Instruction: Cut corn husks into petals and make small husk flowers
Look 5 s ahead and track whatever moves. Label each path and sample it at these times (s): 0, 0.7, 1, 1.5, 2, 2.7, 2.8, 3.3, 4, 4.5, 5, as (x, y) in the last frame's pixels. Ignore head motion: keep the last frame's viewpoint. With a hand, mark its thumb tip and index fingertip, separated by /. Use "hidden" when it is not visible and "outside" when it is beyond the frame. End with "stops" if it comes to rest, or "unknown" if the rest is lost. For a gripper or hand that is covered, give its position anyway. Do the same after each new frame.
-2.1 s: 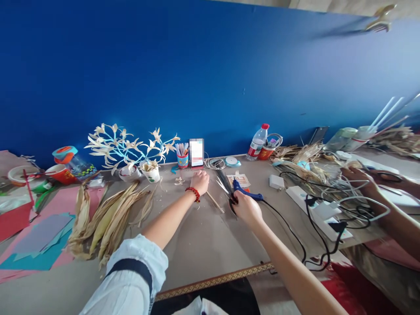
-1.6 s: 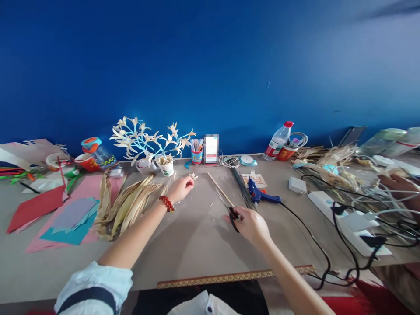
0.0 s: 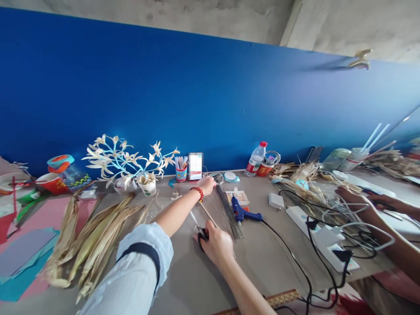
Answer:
black-handled scissors: (199, 230) (202, 238) (207, 234) (208, 230) (214, 213) (183, 238) (181, 241) (177, 255) (167, 260) (153, 281) (153, 282)
tiny corn husk sliver: hidden hidden hidden hidden hidden (180, 227) (178, 229) (164, 213) (161, 234) (158, 254) (155, 251)
left hand: (212, 186)/(216, 189) (212, 189)/(212, 185) (207, 188)/(207, 183) (191, 187)/(193, 187) (195, 205)/(195, 199) (184, 220)/(183, 222) (182, 222)/(180, 225) (165, 214)/(163, 216) (125, 239)/(128, 229) (160, 256)/(158, 259) (153, 252)/(150, 256)
right hand: (200, 235)/(207, 233) (202, 246)/(210, 244) (206, 240)/(214, 239) (208, 232)/(215, 231) (213, 215)/(220, 218) (179, 235)/(189, 236) (181, 235)/(186, 242) (187, 242)/(189, 254) (187, 254)/(180, 263) (164, 287)/(170, 270) (166, 291)/(162, 303)

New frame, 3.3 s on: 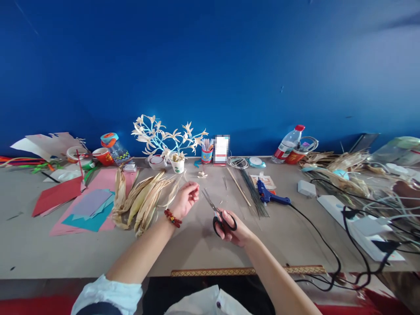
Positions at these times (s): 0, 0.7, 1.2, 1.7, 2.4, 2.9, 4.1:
black-handled scissors: (218, 214) (212, 216) (204, 228) (204, 228) (236, 205) (243, 199) (243, 198)
tiny corn husk sliver: (198, 186) (197, 200) (197, 214) (195, 211) (177, 190) (181, 206) (207, 201)
left hand: (199, 186)/(196, 188) (167, 201)/(168, 194) (200, 216)/(197, 218) (194, 211)/(191, 215) (173, 192)/(173, 202) (183, 207)/(181, 208) (207, 200)/(207, 209)
right hand: (221, 209)/(220, 220) (224, 217)/(214, 225) (206, 237)/(207, 227) (208, 239)/(203, 248) (232, 212)/(240, 216) (242, 203)/(246, 204) (208, 205)/(210, 207)

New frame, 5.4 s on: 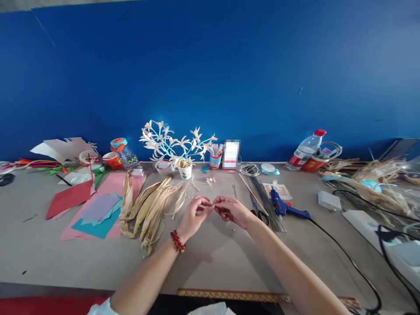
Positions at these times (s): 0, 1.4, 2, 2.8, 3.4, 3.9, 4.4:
left hand: (211, 206)/(211, 204) (212, 211)/(213, 214) (207, 208)/(209, 210) (210, 211)/(214, 215) (209, 212)/(211, 218) stops
right hand: (216, 203)/(215, 204) (219, 211)/(217, 212) (223, 209)/(223, 211) (218, 212)/(218, 212) (224, 209)/(222, 210) (220, 212)/(220, 211) (217, 212)/(217, 213)

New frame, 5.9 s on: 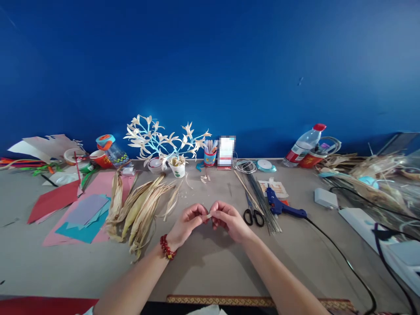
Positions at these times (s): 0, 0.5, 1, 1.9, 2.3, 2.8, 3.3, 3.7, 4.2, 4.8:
tiny corn husk sliver: (209, 215) (210, 212) (204, 209) hidden hidden hidden hidden hidden hidden hidden
long narrow corn husk strip: hidden hidden hidden hidden hidden hidden hidden hidden (117, 182) (124, 174)
left hand: (206, 215)/(205, 218) (206, 213)/(207, 215) (203, 211)/(205, 212) (201, 187)/(203, 190) (174, 215)/(178, 216) (209, 226)/(212, 230) (201, 218)/(208, 216) (187, 212)/(191, 207) (129, 190)/(129, 192) (124, 186)/(122, 189)
right hand: (212, 211)/(214, 215) (212, 208)/(214, 213) (215, 203)/(216, 205) (213, 207)/(213, 210) (207, 213)/(208, 218) (207, 217)/(206, 219) (213, 207)/(211, 208) (207, 215)/(207, 217) (205, 217)/(205, 220) (207, 218)/(206, 221)

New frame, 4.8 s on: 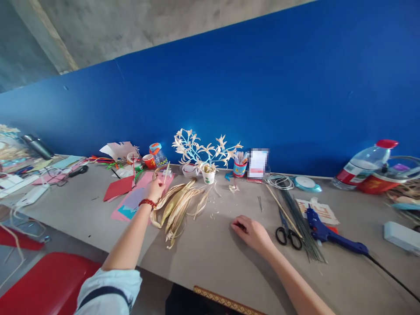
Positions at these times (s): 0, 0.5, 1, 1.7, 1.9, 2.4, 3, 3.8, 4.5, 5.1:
long narrow corn husk strip: (166, 174) (147, 176) (136, 189) (228, 223) (230, 223) (226, 222) (225, 228) (196, 201) hidden hidden
tapered pale corn husk leaf: hidden hidden hidden hidden hidden hidden hidden (162, 211) (159, 225) (231, 223)
left hand: (165, 184)/(163, 185) (153, 184)/(153, 183) (155, 192)/(153, 191) (230, 221)/(227, 226) (231, 220)/(229, 225) (229, 222)/(224, 226) (180, 218)/(179, 220) (169, 208)/(171, 203) (166, 214)/(164, 213) (226, 207)/(224, 210)
right hand: (235, 225)/(234, 229) (234, 225)/(234, 229) (232, 223)/(231, 228) (229, 227)/(232, 232) (232, 225)/(234, 231) (227, 227)/(230, 235) (225, 233)/(230, 238) (184, 219)/(187, 219) (188, 230)/(189, 232) (229, 216)/(228, 225)

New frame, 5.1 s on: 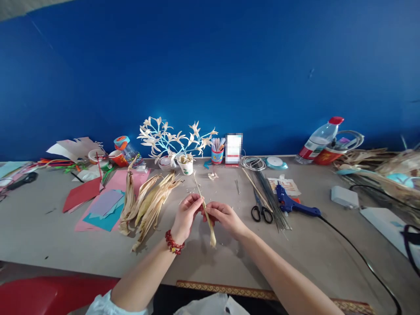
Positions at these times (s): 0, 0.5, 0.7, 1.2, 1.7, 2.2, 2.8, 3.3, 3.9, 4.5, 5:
tapered pale corn husk leaf: (207, 214) (200, 207) (198, 206) (197, 208) (193, 202) (198, 207) (207, 213) (204, 212) (209, 217) (206, 213) (205, 215)
left hand: (202, 199)/(200, 202) (199, 201)/(197, 207) (193, 198)/(192, 203) (194, 199)/(194, 201) (198, 202)/(197, 205) (200, 204)/(201, 211) (204, 211)/(205, 217) (200, 204)/(199, 213) (191, 197)/(193, 203) (199, 202)/(199, 208) (189, 196)/(193, 201)
right hand: (205, 208)/(204, 216) (200, 214)/(204, 214) (203, 211)/(206, 217) (200, 215)/(206, 216) (212, 200)/(222, 220) (208, 209)/(204, 198) (214, 209)/(212, 210) (209, 219)/(214, 224) (204, 215)/(214, 224) (204, 215)/(211, 224) (202, 216)/(209, 226)

